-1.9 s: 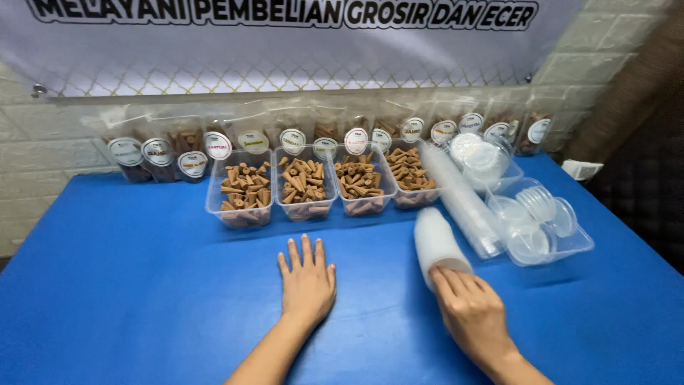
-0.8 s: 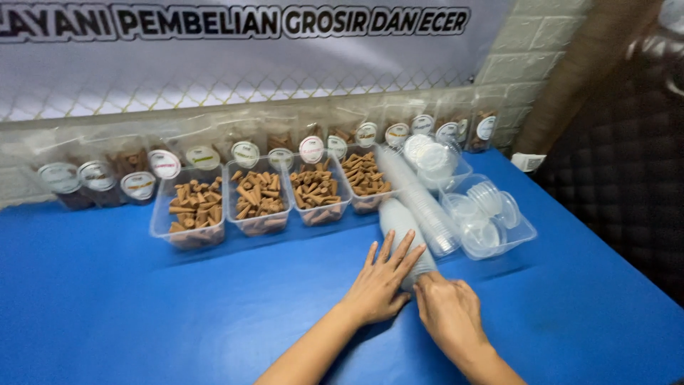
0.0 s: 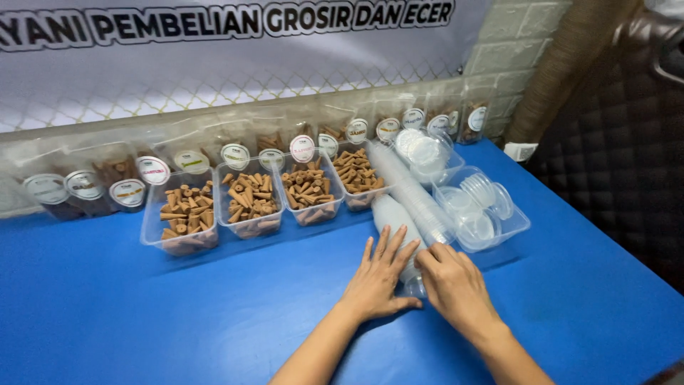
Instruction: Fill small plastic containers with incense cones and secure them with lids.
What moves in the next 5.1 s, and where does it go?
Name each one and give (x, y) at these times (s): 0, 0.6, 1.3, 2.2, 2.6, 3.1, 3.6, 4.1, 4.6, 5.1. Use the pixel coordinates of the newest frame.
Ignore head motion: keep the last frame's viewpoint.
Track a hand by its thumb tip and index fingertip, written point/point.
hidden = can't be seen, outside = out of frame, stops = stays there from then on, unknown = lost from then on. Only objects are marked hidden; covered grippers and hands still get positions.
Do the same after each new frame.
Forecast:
small clear plastic cup: (416, 286) (389, 295) (272, 265) (246, 256) (230, 251) (227, 252) (227, 253) (231, 256) (235, 260) (237, 263)
left hand: (421, 308)/(417, 241) (393, 329)/(372, 243) (291, 273)/(257, 240) (261, 269)/(232, 240) (253, 256)/(207, 243) (252, 255)/(206, 242) (252, 256)/(208, 243) (256, 256)/(212, 243) (258, 264)/(221, 242) (257, 266)/(219, 244)
right hand: (425, 269)/(421, 265) (397, 276)/(390, 269) (281, 261)/(278, 246) (248, 267)/(251, 270) (220, 225)/(216, 212) (201, 223)/(216, 218) (214, 227)/(221, 222) (224, 235)/(215, 228) (231, 257)/(227, 270) (224, 263)/(220, 268)

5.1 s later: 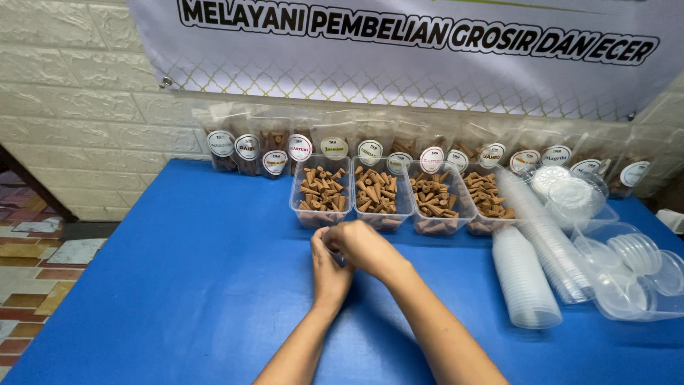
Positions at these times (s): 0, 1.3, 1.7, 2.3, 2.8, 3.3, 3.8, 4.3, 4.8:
small clear plastic cup: (338, 251) (328, 242) (335, 239) (337, 244) (343, 245) (341, 241) stops
brown incense cone: hidden hidden (337, 207) (336, 242) (340, 248) hidden hidden hidden hidden
left hand: (354, 260)/(327, 229) (354, 249)/(323, 224) (358, 249)/(323, 224) (356, 255)/(330, 229) (359, 257)/(332, 230) (358, 254)/(322, 226) (362, 253)/(319, 225) stops
right hand: (331, 248)/(327, 251) (317, 219)/(318, 218) (341, 209)/(340, 203) (343, 250)/(345, 245) (355, 223)/(355, 222) (335, 208)/(343, 204) (331, 214)/(338, 214) (327, 218)/(332, 214) (347, 209)/(343, 208)

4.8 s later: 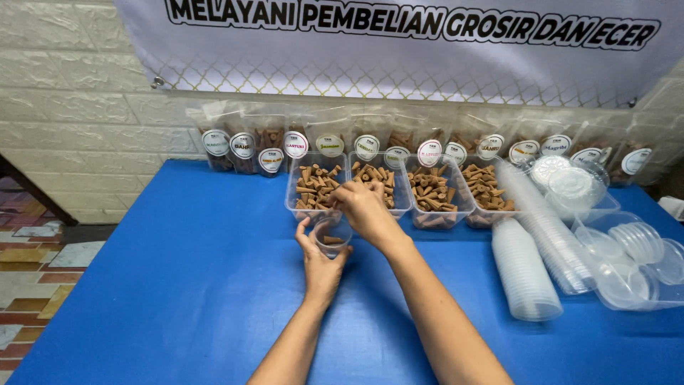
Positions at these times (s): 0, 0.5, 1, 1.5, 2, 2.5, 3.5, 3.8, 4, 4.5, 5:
brown incense cone: (332, 201) (321, 222) (326, 230) (330, 237) (332, 236) (328, 239) hidden hidden hidden hidden hidden
right hand: (338, 206)/(334, 205) (331, 230)/(323, 229) (324, 243)/(319, 238) (341, 233)/(339, 238) (339, 239)/(327, 241) (340, 210)/(330, 213) (318, 206)/(331, 213) (316, 207)/(331, 212) (319, 208)/(332, 213) (322, 209)/(334, 214) (338, 203)/(338, 201)

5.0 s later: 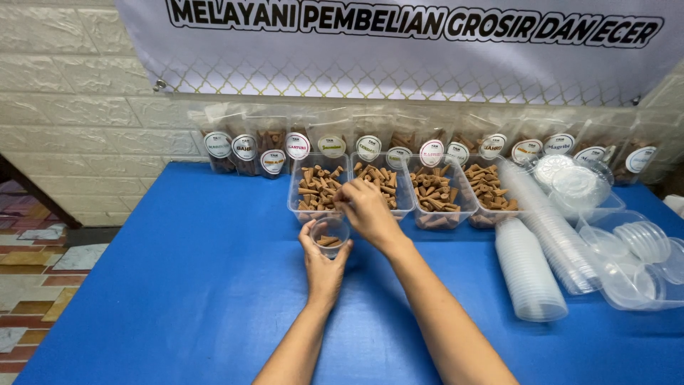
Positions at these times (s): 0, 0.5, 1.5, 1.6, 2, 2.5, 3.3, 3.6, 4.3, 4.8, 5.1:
small clear plastic cup: (329, 236) (328, 236) (331, 240) (332, 239) (345, 243) (411, 265) (407, 266) (380, 249) (377, 249) (385, 253) (386, 255)
stack of clear round lids: (642, 241) (642, 241) (642, 241) (642, 241) (642, 241) (642, 241) (632, 219) (634, 185) (437, 252) stops
brown incense cone: (339, 204) (336, 234) hidden hidden hidden hidden hidden hidden hidden hidden hidden
left hand: (354, 241)/(314, 219) (359, 245)/(317, 217) (359, 251)/(328, 220) (359, 251)/(327, 220) (367, 253)/(334, 223) (430, 279)/(402, 244) (424, 281)/(399, 244) (397, 263)/(371, 230) (395, 263)/(365, 225) (398, 269)/(370, 229) (377, 251)/(366, 229)
right hand: (340, 205)/(340, 202) (345, 236)/(340, 235) (337, 246)/(340, 246) (337, 243)/(341, 241) (374, 215)/(374, 210) (661, 230)/(671, 207) (632, 226)/(634, 204) (630, 184)/(646, 160) (439, 242)/(439, 224) (420, 258)/(428, 221) (422, 251)/(430, 213)

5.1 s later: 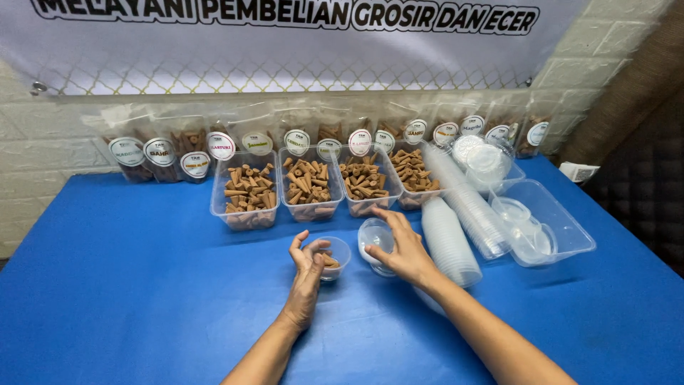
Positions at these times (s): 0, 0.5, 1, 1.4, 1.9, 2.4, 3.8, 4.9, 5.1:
small clear plastic cup: (330, 258) (331, 259) (334, 263) (335, 264) (328, 262) (329, 270) (334, 275) (343, 279) (342, 269)
clear round plastic lid: hidden (377, 238) (336, 258) (335, 258) (328, 258) (329, 267) (334, 274) (343, 279) (342, 267)
left hand: (319, 255)/(308, 233) (310, 252)/(310, 234) (310, 255)/(316, 237) (327, 259)/(323, 250) (305, 252)/(313, 244) (312, 252)/(316, 254) (323, 253)/(335, 254) (340, 263)/(344, 259) (331, 259)/(327, 251)
right hand: (366, 248)/(371, 209) (381, 239)/(373, 222) (335, 282)/(327, 264) (347, 271)/(332, 242) (342, 267)/(339, 246) (346, 266)/(342, 255) (349, 266)/(344, 256) (352, 260)/(346, 256) (358, 254)/(351, 247)

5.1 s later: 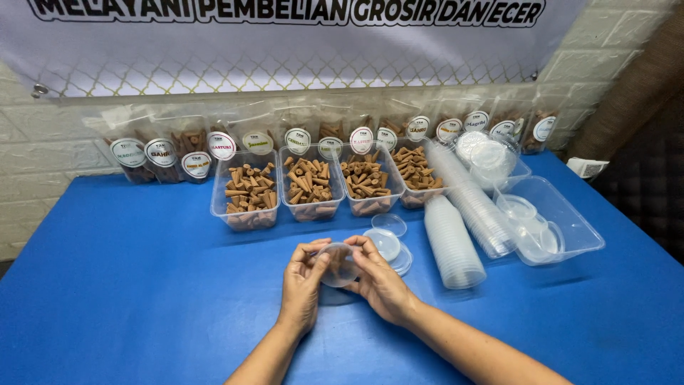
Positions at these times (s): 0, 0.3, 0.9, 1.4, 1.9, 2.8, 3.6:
small clear plastic cup: (339, 266) (337, 273) (338, 261) (341, 273) (343, 275) (349, 265) (334, 253)
clear round plastic lid: (339, 264) (337, 272) (338, 259) (341, 272) (343, 274) (349, 264) (334, 250)
left hand: (328, 256)/(325, 248) (329, 256)/(329, 255) (320, 252)/(321, 246) (332, 254)/(339, 249) (336, 257)/(340, 256) (344, 264)/(330, 233) (345, 271)/(322, 233)
right hand: (355, 251)/(349, 244) (350, 256)/(344, 251) (356, 251)/(351, 243) (355, 253)/(350, 252) (354, 255)/(351, 253) (363, 247)/(358, 244) (357, 253)/(356, 230)

